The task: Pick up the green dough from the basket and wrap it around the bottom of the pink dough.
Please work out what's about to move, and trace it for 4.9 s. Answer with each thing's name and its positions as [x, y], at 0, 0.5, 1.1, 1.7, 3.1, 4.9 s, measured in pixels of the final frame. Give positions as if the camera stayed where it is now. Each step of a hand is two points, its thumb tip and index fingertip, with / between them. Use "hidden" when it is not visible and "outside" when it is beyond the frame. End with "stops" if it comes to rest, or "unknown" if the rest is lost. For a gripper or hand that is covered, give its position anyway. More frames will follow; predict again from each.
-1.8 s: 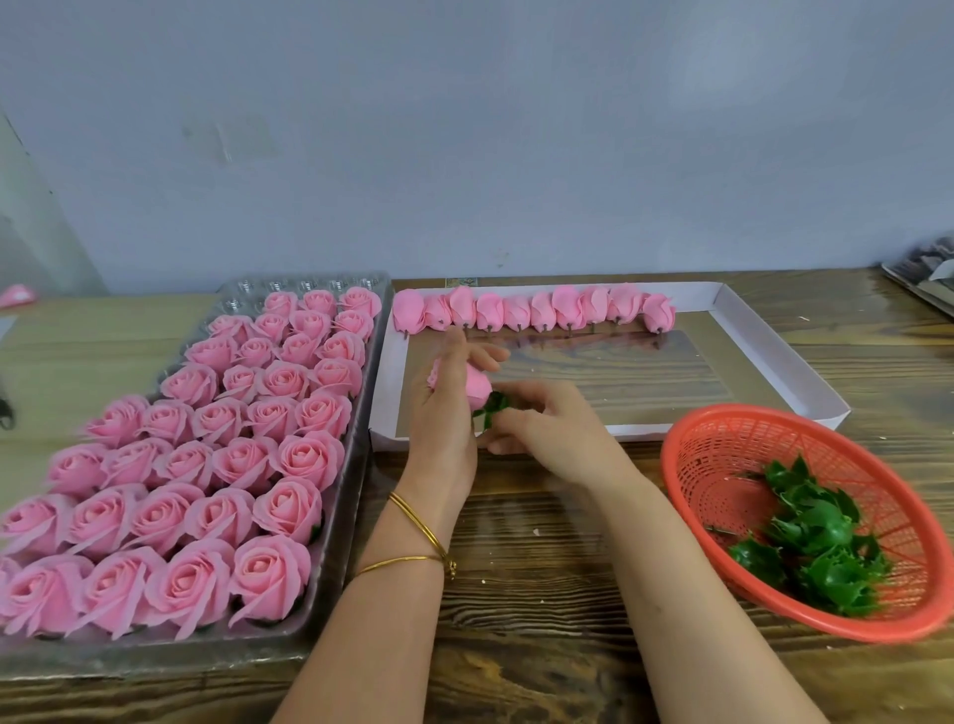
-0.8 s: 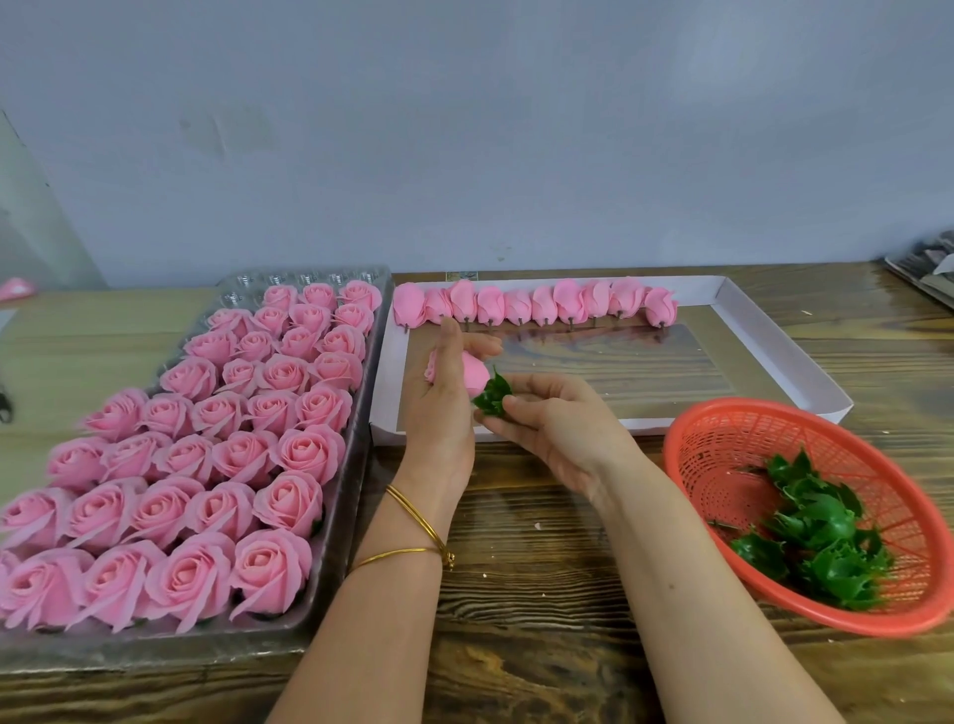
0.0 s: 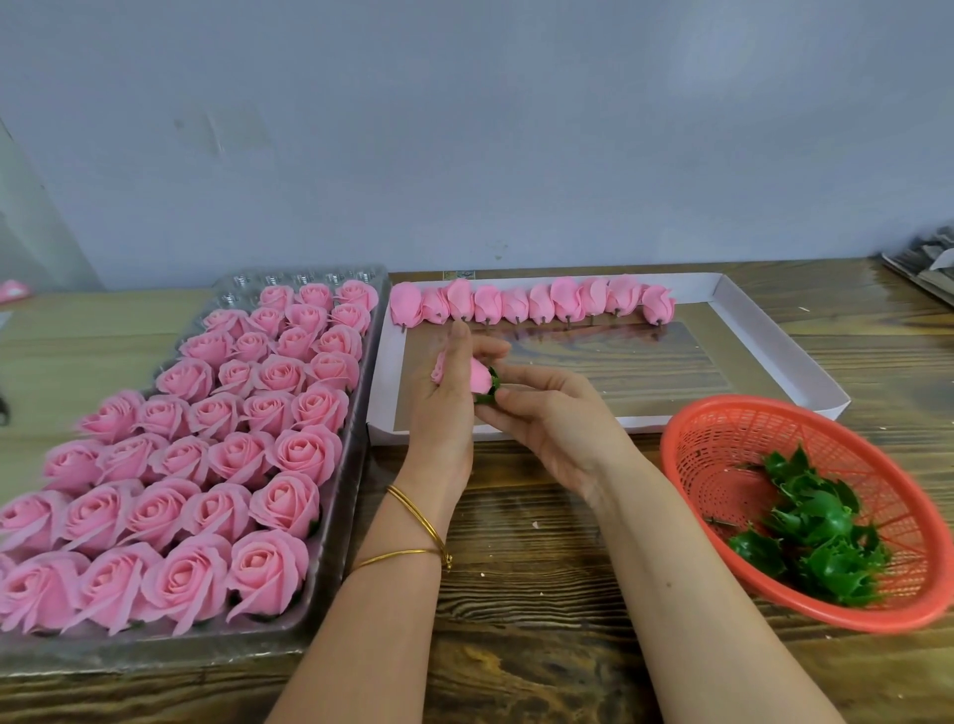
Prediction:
left hand: [462, 319]/[509, 352] [478, 321]/[516, 325] [476, 328]/[497, 382] [475, 320]/[525, 341] [541, 365]/[529, 365] [496, 359]/[504, 377]
right hand: [493, 399]/[474, 373] [492, 398]/[479, 378] [484, 410]/[473, 380] [489, 405]/[477, 377] [486, 413]/[508, 363] [446, 375]/[446, 362]

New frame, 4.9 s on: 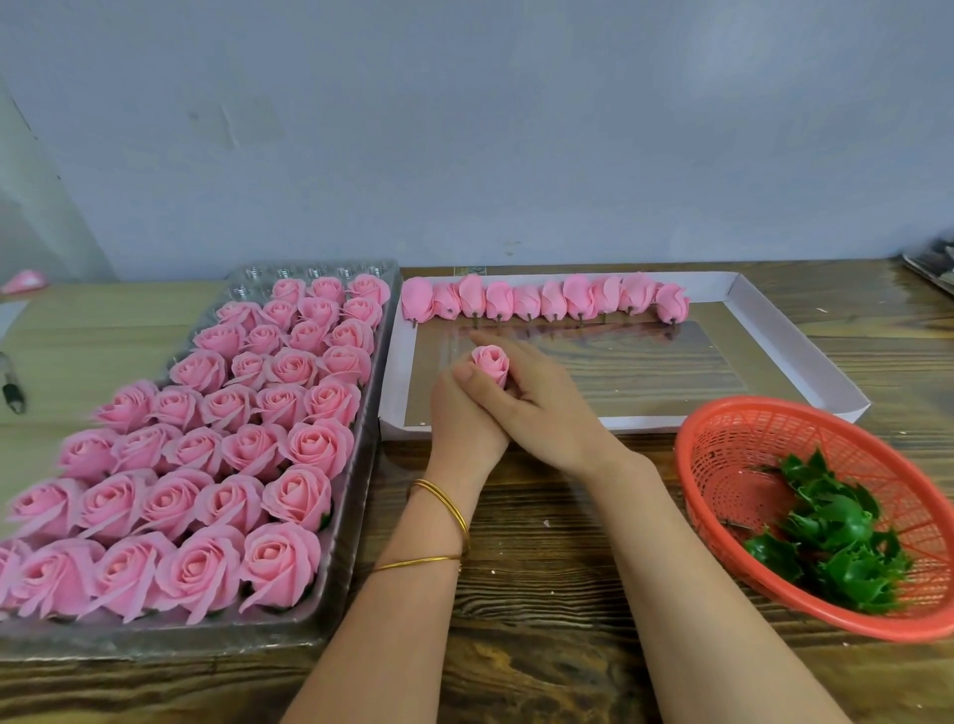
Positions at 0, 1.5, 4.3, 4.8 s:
pink rose: [489, 364] [510, 375] [496, 377] [499, 368]
left hand: [508, 356]/[517, 374] [557, 430]/[558, 394] [537, 393]/[539, 366] unknown
right hand: [459, 371]/[458, 358] [476, 387]/[450, 361] [481, 362]/[470, 342] [465, 392]/[460, 357]

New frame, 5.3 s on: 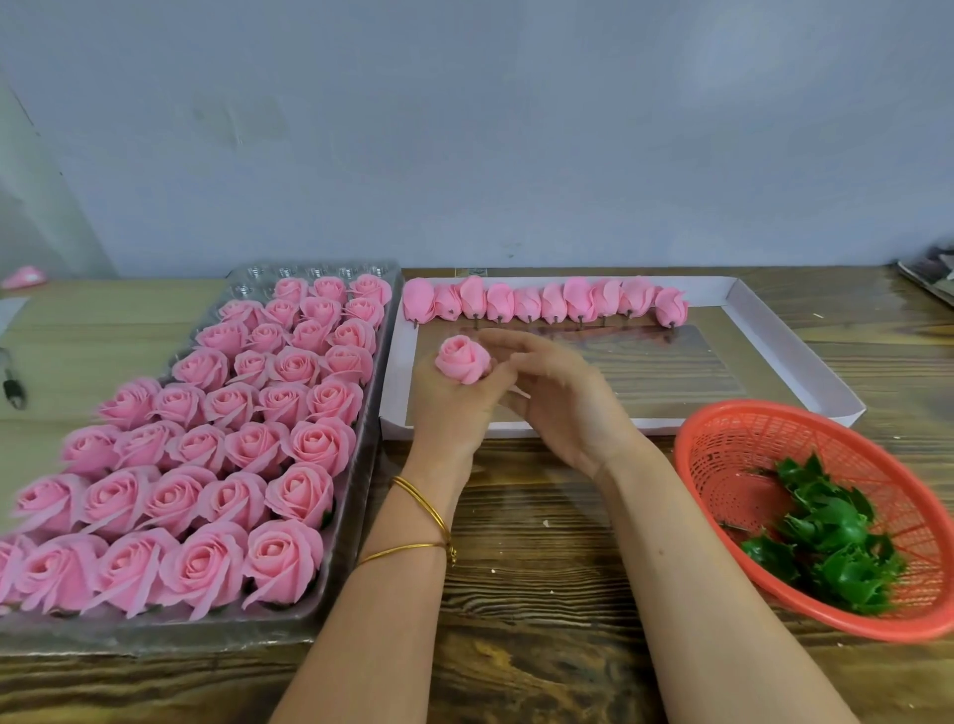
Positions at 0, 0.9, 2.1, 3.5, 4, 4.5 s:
pink rose: [462, 358] [472, 358] [491, 354] [492, 375] [480, 364] [342, 198]
left hand: [516, 367]/[500, 364] [548, 358]/[517, 361] [543, 364]/[496, 324] [513, 363]/[510, 360] [497, 346]/[492, 353] [380, 193]/[374, 209]
right hand: [508, 365]/[474, 342] [490, 394]/[464, 378] [495, 388]/[476, 352] [505, 394]/[508, 357] [487, 388]/[513, 355] [487, 384]/[510, 355]

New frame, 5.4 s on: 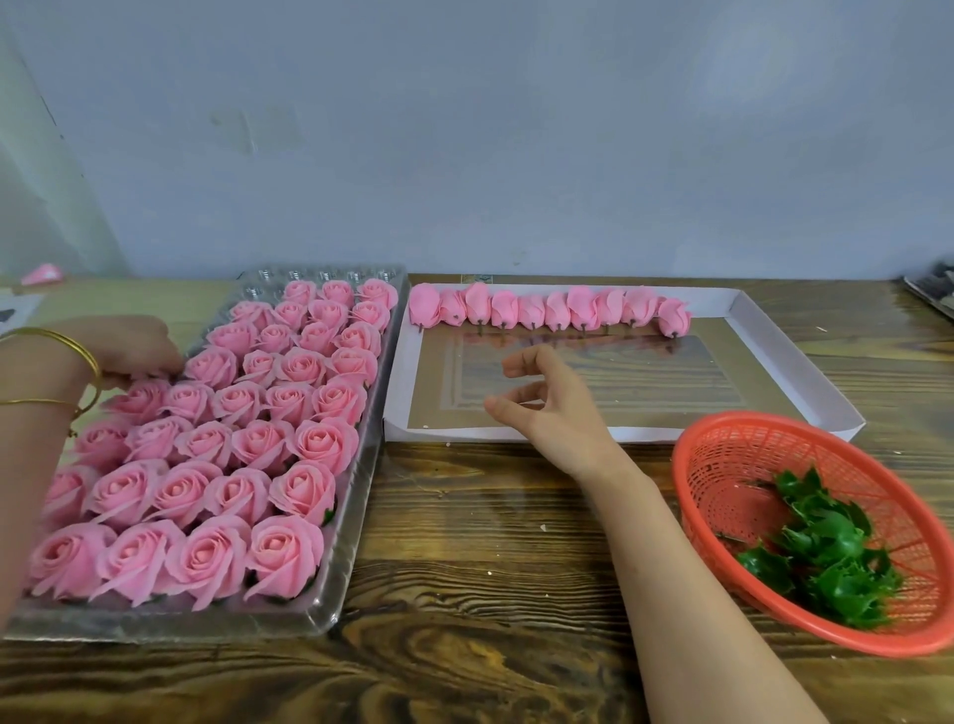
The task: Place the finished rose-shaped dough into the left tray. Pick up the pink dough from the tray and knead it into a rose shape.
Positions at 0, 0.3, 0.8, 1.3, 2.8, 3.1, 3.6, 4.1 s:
left hand: [161, 376]/[137, 385] [162, 372]/[154, 379] [188, 354]/[180, 379] [182, 377]/[180, 365] [507, 316]/[516, 331] [501, 340]/[510, 354] [499, 348]/[509, 361] [502, 348]/[512, 360]
right hand: [481, 397]/[500, 366] [484, 397]/[500, 365] [484, 400]/[500, 368] [484, 401]/[497, 370] [550, 365]/[552, 344] [597, 318]/[603, 306] [715, 243]/[722, 237] [661, 312]/[675, 308]

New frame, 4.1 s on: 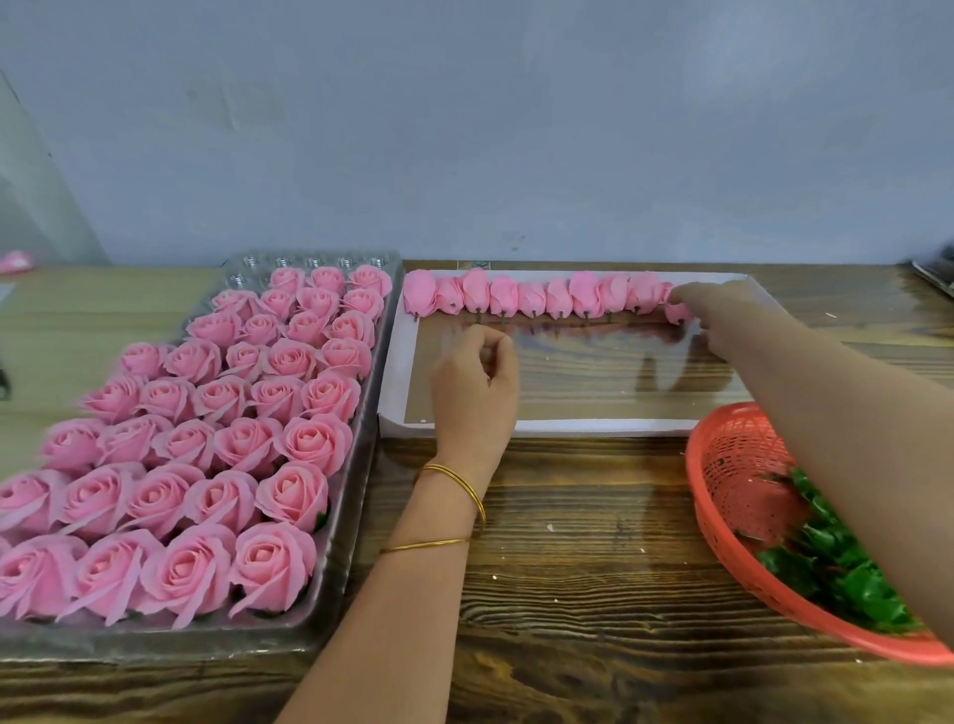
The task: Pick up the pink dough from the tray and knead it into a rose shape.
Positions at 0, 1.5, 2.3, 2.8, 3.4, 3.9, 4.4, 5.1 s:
pink rose: [675, 306] [683, 217] [521, 331] [509, 343] [529, 370] [503, 346] stops
left hand: [505, 338]/[515, 350] [495, 334]/[507, 342] [561, 348]/[548, 337] [562, 357]/[557, 343] [564, 372]/[559, 371] [554, 339]/[543, 352] [562, 354]/[551, 352] [554, 338]/[556, 350]
right hand: [668, 298]/[682, 294] [685, 222]/[678, 234] [511, 365]/[499, 339] [504, 387]/[509, 342] [518, 353]/[528, 345] [523, 405]/[520, 352] [502, 396]/[531, 330] [501, 400]/[530, 328]

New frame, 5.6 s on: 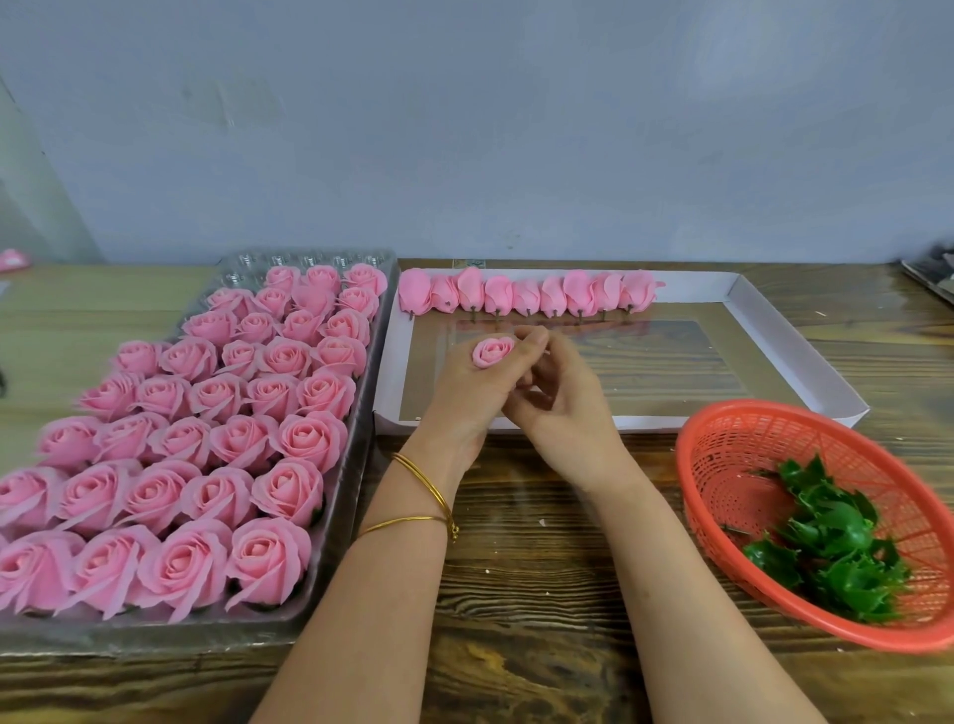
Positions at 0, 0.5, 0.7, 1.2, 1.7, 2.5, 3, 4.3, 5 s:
pink rose: [493, 351] [494, 355] [491, 354] [502, 354] [493, 353] [504, 354] [513, 365] [489, 350] [490, 347]
left hand: [543, 336]/[538, 364] [549, 347]/[546, 363] [545, 339]/[542, 365] [560, 354]/[553, 359] [545, 336]/[546, 358] [546, 334]/[538, 358] [554, 349]/[545, 377] [548, 341]/[547, 363] [543, 332]/[545, 350]
right hand: [501, 396]/[506, 342] [492, 397]/[513, 337] [495, 396]/[498, 348] [490, 398]/[511, 340] [499, 402]/[501, 352] [528, 368]/[525, 338] [512, 353]/[525, 339] [498, 389]/[482, 342] [495, 387]/[486, 351]

